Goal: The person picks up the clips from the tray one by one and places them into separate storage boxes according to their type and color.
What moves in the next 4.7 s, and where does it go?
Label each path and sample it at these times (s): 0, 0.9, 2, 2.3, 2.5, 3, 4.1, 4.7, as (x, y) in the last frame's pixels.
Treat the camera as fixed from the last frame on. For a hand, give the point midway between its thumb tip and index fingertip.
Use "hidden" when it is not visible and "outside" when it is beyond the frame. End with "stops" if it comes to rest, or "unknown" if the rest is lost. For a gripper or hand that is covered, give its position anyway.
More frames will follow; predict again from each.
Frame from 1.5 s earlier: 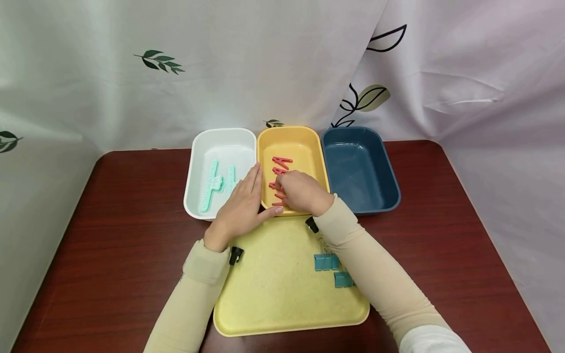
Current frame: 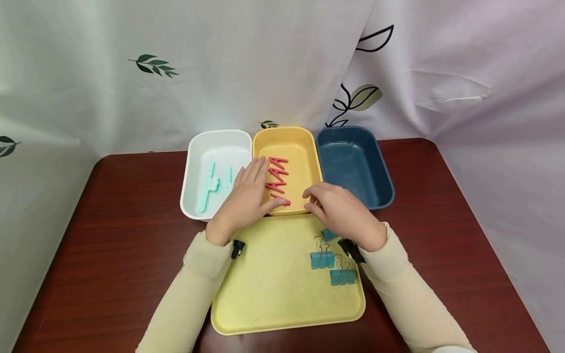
large teal binder clip: (322, 259) (322, 259) (321, 259) (322, 259) (323, 260) (325, 258) (337, 243) (347, 225)
left hand: (273, 180) (325, 188) (328, 193) stops
right hand: (300, 204) (319, 246) (318, 259) (319, 261) (318, 263) (320, 261) (334, 246) (344, 229)

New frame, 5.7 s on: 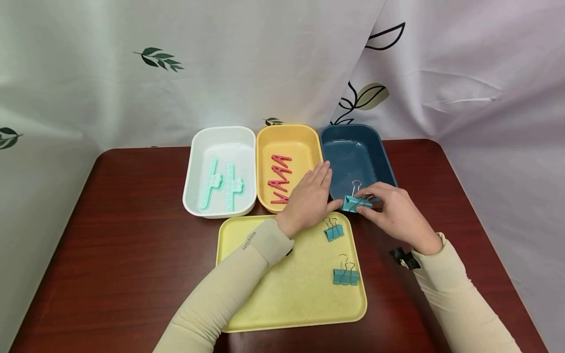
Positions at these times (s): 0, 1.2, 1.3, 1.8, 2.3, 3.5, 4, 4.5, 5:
large teal binder clip: (357, 203) (359, 172) (358, 169) (356, 162) (351, 156) stops
right hand: (355, 204) (359, 172) (359, 170) (356, 161) (352, 153) (348, 153) (348, 150) (350, 147) (356, 141)

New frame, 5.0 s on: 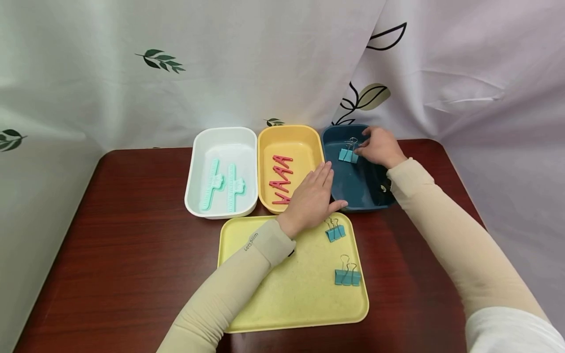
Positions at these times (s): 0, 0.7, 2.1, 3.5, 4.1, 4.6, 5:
right hand: (358, 141) (356, 151) (354, 200) (334, 232) (330, 231) (332, 235) (333, 237)

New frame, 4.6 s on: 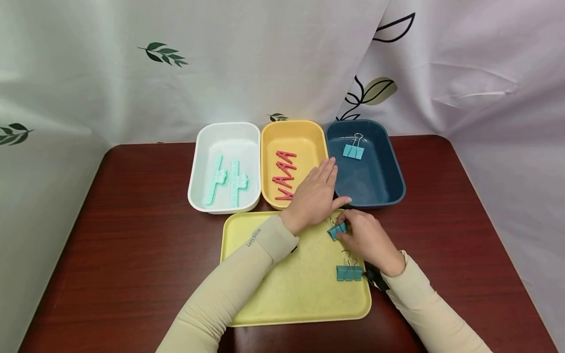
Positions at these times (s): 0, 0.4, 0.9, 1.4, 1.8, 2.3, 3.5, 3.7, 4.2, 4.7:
small teal binder clip: (336, 230) (338, 232) (337, 236) (339, 236) (340, 237) (342, 239) (354, 229) (356, 227) (359, 220) (361, 211)
right hand: (335, 232) (337, 234) (338, 236) (339, 236) (339, 232) (339, 234) (353, 224) (355, 223) (361, 216) (363, 208)

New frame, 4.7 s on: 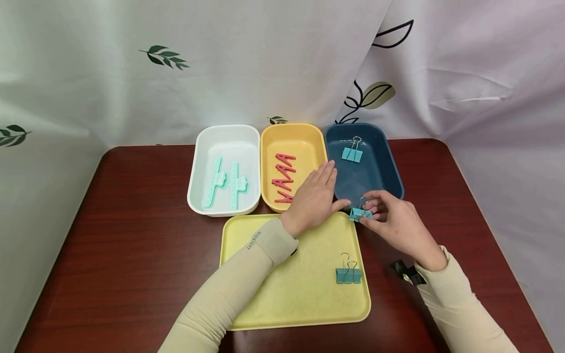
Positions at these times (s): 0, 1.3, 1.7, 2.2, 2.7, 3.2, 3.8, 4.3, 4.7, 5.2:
small teal binder clip: (360, 214) (363, 195) (363, 189) (364, 182) (366, 175) (364, 169) (358, 165) (355, 165) (351, 165) (351, 169)
right hand: (362, 210) (366, 189) (366, 183) (368, 177) (370, 169) (368, 163) (363, 158) (358, 158) (354, 157) (354, 163)

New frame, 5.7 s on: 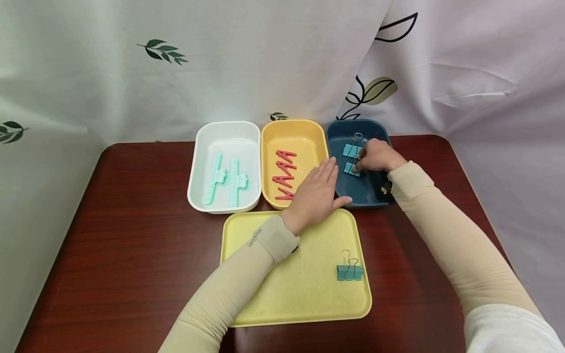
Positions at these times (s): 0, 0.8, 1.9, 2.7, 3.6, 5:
right hand: (355, 162) (354, 168) (359, 160) (365, 160) (365, 173) (356, 223)

